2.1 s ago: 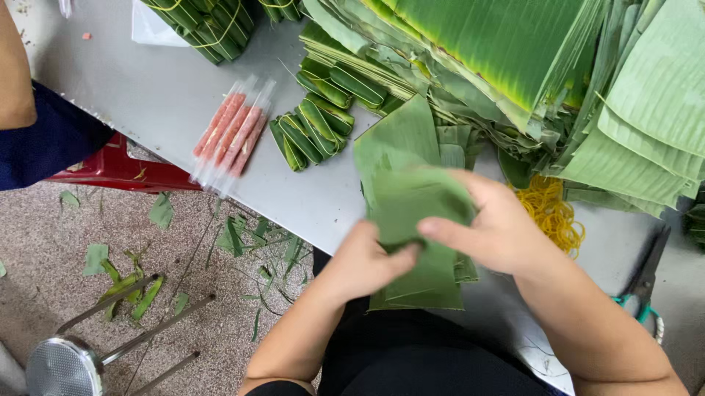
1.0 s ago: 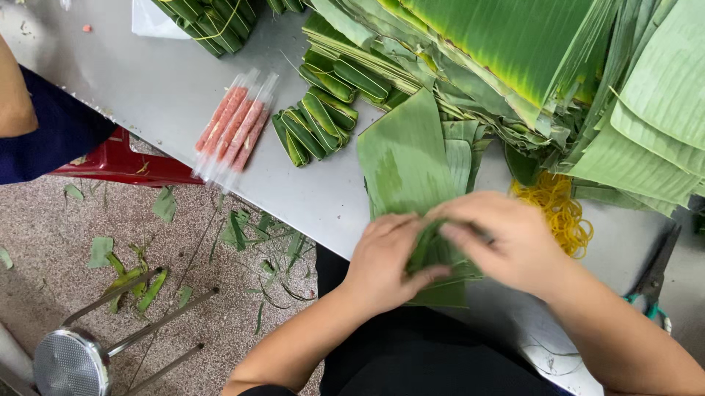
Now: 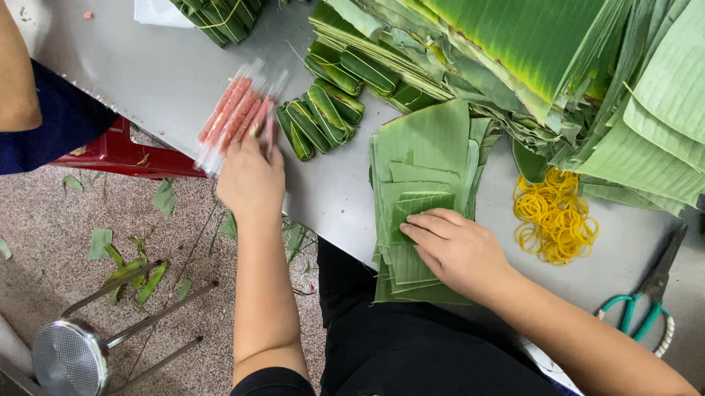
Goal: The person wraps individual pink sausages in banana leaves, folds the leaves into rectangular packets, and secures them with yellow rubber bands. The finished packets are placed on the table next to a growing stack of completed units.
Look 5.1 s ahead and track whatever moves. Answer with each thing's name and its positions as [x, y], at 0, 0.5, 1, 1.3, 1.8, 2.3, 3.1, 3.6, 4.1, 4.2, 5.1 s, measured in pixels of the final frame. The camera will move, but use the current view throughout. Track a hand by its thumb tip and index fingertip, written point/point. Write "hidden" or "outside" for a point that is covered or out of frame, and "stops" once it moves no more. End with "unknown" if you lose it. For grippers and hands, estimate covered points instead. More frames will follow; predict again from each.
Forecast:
pink sausage in clear sleeve: [270, 123] [424, 223] [422, 233] [424, 225] hidden hidden hidden hidden hidden hidden hidden
banana leaf wrapper: [423, 165] [423, 165] [423, 165] [423, 165] [423, 165] [423, 165] [427, 182] [422, 179] [425, 165] [428, 166] [436, 231]
bunch of small banana leaf pieces: [423, 216] [423, 216] [423, 216] [428, 218] [428, 206] [419, 191] [420, 223] hidden hidden hidden hidden
left hand: [275, 148]/[260, 146] [400, 216]/[413, 214] [390, 232]/[383, 236] [406, 240]/[403, 220] [418, 228]/[416, 211] [419, 276]/[419, 254] [420, 218]/[411, 204] [419, 212]/[416, 197] [419, 191]/[412, 175] [420, 200]/[415, 180] [433, 238]/[434, 201]
right hand: [416, 247]/[403, 227] [446, 239]/[443, 228] [450, 240]/[456, 247] [433, 244]/[439, 227] [434, 232]/[436, 213] [443, 209]/[437, 187] [438, 251]/[435, 226] [437, 225]/[432, 208] [438, 198]/[430, 174] [436, 194]/[431, 168] [446, 226]/[437, 180]

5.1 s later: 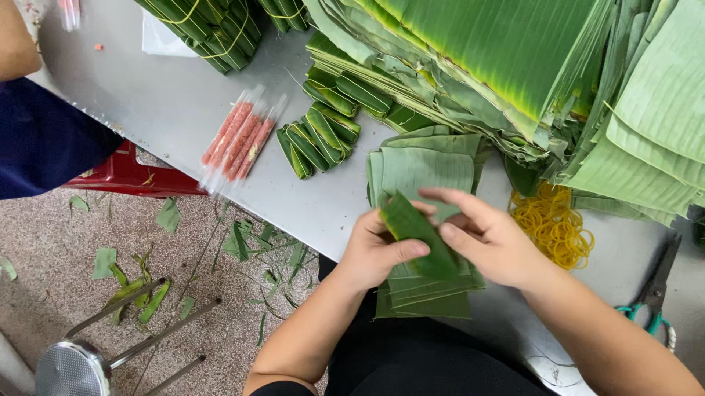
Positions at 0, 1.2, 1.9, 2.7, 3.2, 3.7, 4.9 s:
banana leaf wrapper: [419, 235] [440, 275] [444, 258] [459, 273] [461, 272] [426, 236] [421, 250]
yellow rubber band: hidden hidden hidden hidden [480, 232] [442, 279] [457, 261]
left hand: [427, 247]/[428, 211] [427, 276]/[453, 226] [441, 310]/[439, 221] [459, 315]/[454, 228] [460, 328]/[458, 222] [434, 284]/[415, 195] [444, 293]/[399, 212]
right hand: [440, 235]/[430, 191] [430, 291]/[425, 254] [458, 257]/[455, 217] [504, 216]/[506, 202] [495, 234]/[499, 226] [456, 302]/[452, 293] [452, 274]/[424, 245]

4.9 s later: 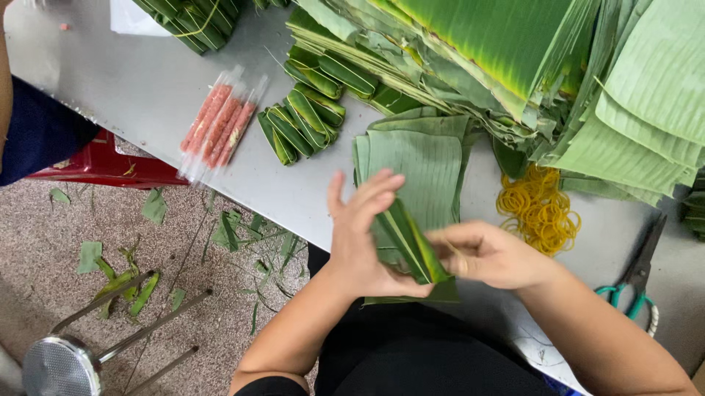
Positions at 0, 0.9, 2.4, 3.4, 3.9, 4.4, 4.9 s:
banana leaf wrapper: [411, 240] [401, 229] hidden hidden hidden hidden [277, 139]
dark green banana leaf with yellow edge: [507, 35] [507, 35] [404, 123] [393, 143] [240, 159] [357, 182] [190, 180]
left hand: [436, 281]/[387, 201] [402, 265]/[394, 181] [310, 196]/[313, 174] [334, 189]/[327, 166] [218, 168]/[235, 144] [343, 194]/[341, 172] [193, 194]/[192, 175]
right hand: [444, 262]/[415, 233] [449, 187]/[449, 178] [420, 193]/[409, 189] [412, 221]/[406, 194] [491, 231]/[481, 248] [443, 198]/[434, 224] [623, 151]/[588, 210]

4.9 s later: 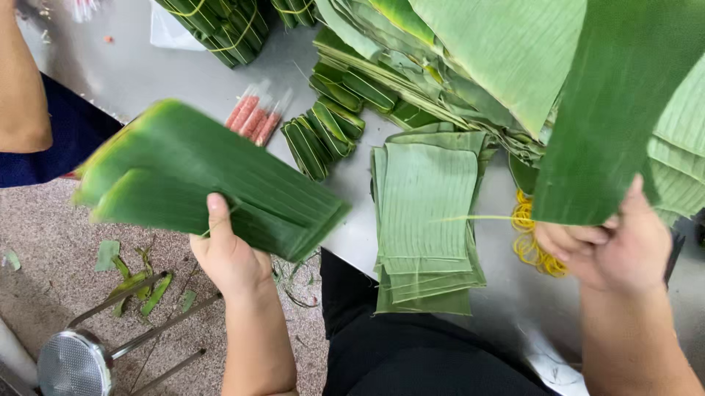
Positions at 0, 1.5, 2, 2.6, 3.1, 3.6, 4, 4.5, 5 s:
dark green banana leaf with yellow edge: [215, 181] [391, 199] [344, 196] [89, 329] [338, 224] [339, 213] [411, 223] [283, 161] [328, 225]
pale green banana leaf: [501, 46] [501, 46] [501, 46] [501, 46] [501, 46] [518, 44] [477, 116] [418, 126] [462, 149]
left hand: [212, 195]/[211, 177] [334, 206]/[374, 187] [314, 206]/[339, 187] [47, 339]/[45, 307] [344, 231]/[354, 224] [338, 222]/[348, 194] [407, 209]/[395, 163] [363, 177]/[361, 155] [288, 169]/[305, 178]
right hand: [636, 173]/[600, 229] [442, 231]/[439, 255] [413, 248]/[419, 281] outside/[293, 385] [492, 125]/[518, 80] [523, 101]/[527, 99] [537, 143]/[521, 130] [437, 208]/[427, 243] [525, 162]/[520, 137]

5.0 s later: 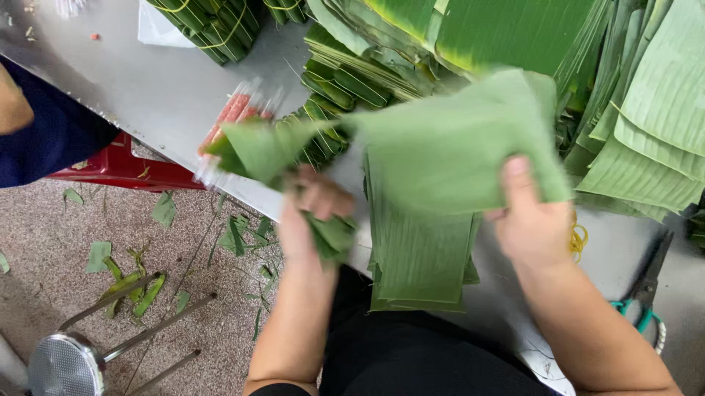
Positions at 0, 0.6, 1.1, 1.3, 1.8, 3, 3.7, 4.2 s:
dark green banana leaf with yellow edge: [322, 225] [327, 229] [331, 232] [332, 233] hidden [363, 219] [294, 259] [359, 208]
pale green banana leaf: [452, 148] [422, 155] [408, 172] [430, 188] [282, 153] [415, 184] [427, 212] [415, 216]
left hand: [280, 169]/[298, 179] [355, 174]/[353, 162] [330, 187]/[327, 171] [380, 223]/[375, 201] [290, 169]/[289, 153] [382, 240]/[384, 216] [298, 229]/[309, 231] [379, 227]/[360, 197]
right hand: [516, 160]/[511, 135] [465, 203]/[450, 200] [435, 253]/[422, 252] [420, 252]/[416, 230] [509, 200]/[468, 213] [382, 244]/[379, 273] [432, 244]/[442, 198] [428, 249]/[440, 200]

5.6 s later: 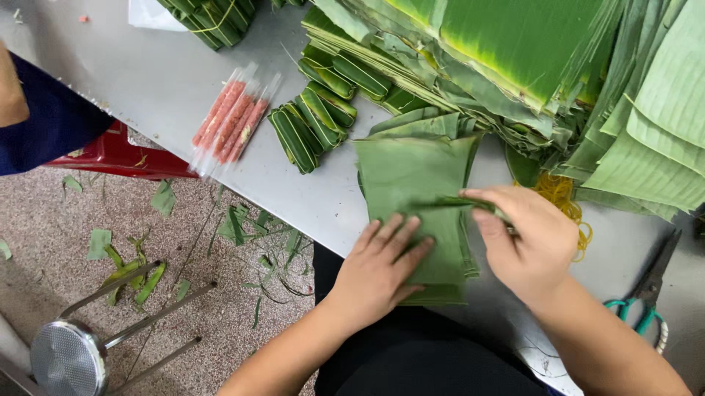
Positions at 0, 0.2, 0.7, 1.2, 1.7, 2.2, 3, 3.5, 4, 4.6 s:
pink sausage in clear sleeve: [249, 130] [249, 130] [254, 128] [381, 232] [415, 242] [416, 233] hidden hidden hidden hidden
dark green banana leaf with yellow edge: [468, 207] [418, 214] [417, 225] [415, 225] [415, 225] [417, 223] [422, 196] [412, 240] hidden hidden
left hand: [417, 289]/[427, 240] [409, 293]/[419, 256] [270, 135]/[253, 114] [381, 236]/[385, 218] [388, 234]/[384, 240] [413, 260]/[416, 234] [421, 225]/[424, 207] [412, 282]/[422, 261] [416, 235]/[415, 219] [418, 214]/[421, 200]
right hand: [473, 203]/[473, 188] [423, 250]/[404, 223] [406, 257]/[397, 234] [414, 257]/[401, 229] [445, 247]/[456, 259] [436, 264]/[430, 237] [437, 215]/[433, 199] [432, 258]/[425, 236] [430, 253]/[431, 225] [427, 229]/[427, 211]

